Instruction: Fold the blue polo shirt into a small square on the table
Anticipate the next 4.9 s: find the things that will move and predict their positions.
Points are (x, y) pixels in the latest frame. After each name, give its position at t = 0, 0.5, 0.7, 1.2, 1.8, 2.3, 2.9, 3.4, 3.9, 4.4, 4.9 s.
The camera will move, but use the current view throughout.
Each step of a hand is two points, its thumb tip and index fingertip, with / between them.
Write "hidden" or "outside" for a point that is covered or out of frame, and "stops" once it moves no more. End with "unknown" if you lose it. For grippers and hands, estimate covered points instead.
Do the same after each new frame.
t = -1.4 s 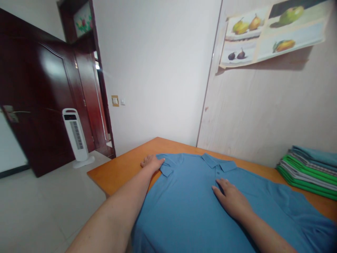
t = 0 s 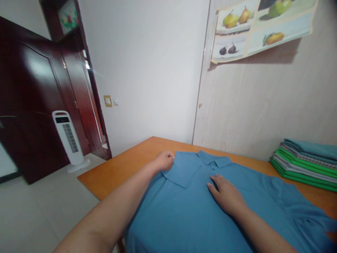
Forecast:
left hand: (174, 159)/(173, 161) (161, 178)/(166, 174) (159, 178)/(163, 177) (174, 170)/(175, 172) (188, 172)/(187, 167) (198, 173)/(194, 164) (188, 162)/(183, 159) (187, 158)/(180, 154) (195, 162)/(188, 156) (197, 157)/(196, 157) (199, 158)/(196, 154)

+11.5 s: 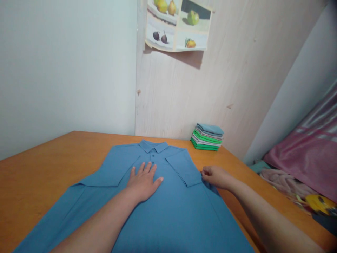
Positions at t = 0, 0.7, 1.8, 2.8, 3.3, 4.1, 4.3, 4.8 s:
right hand: (203, 175)/(205, 178) (184, 168)/(189, 161) (176, 156)/(183, 152) (191, 168)/(193, 161) (201, 170)/(204, 177) (193, 177)/(194, 179) (191, 176)/(193, 179) (180, 183)/(182, 171)

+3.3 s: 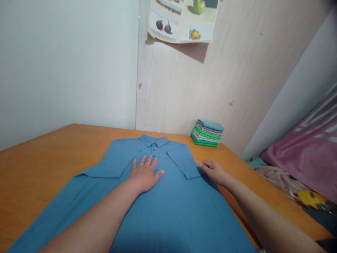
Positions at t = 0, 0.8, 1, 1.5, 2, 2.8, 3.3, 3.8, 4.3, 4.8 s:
right hand: (201, 164)/(203, 171) (193, 171)/(193, 173) (191, 169)/(192, 173) (180, 177)/(181, 165) (184, 177)/(186, 166) (179, 164)/(183, 156) (174, 165)/(178, 156) (173, 156)/(176, 150) (179, 153)/(181, 148) (194, 163)/(197, 157)

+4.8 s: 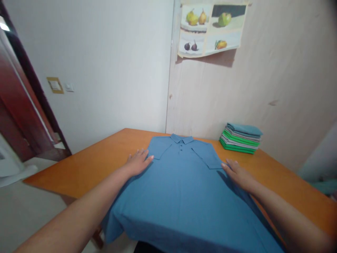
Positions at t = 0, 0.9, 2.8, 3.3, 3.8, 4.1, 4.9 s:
blue polo shirt: (182, 184) (181, 189) (182, 209) (178, 196) (187, 175) (187, 169) (179, 172)
left hand: (153, 158)/(148, 151) (127, 173)/(131, 167) outside/(65, 222) outside (72, 137)/(69, 128) (115, 121)/(115, 117) (142, 136)/(141, 134)
right hand: (222, 166)/(225, 161) (228, 196)/(225, 185) unknown

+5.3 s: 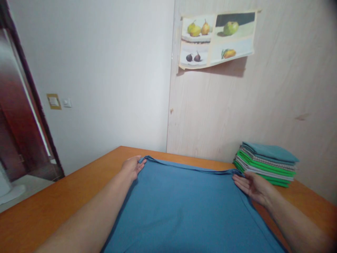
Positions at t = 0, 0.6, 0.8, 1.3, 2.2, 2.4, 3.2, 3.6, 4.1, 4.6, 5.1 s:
blue polo shirt: (187, 207) (189, 210) (183, 213) stops
left hand: (142, 158)/(141, 156) (151, 160)/(149, 158) (167, 165)/(169, 167) (189, 184)/(184, 172) (181, 175)/(179, 172) (187, 181)/(187, 179) (183, 178)/(182, 173) (186, 181)/(178, 170) (187, 181)/(179, 170) unknown
right hand: (241, 176)/(241, 174) (238, 174)/(239, 173) (225, 172)/(224, 172) (190, 181)/(194, 172) (193, 181)/(198, 173) (194, 181)/(198, 173) (185, 190)/(187, 178) (188, 184)/(191, 174) (195, 181)/(201, 172) (214, 177)/(222, 175) (209, 175)/(216, 169)

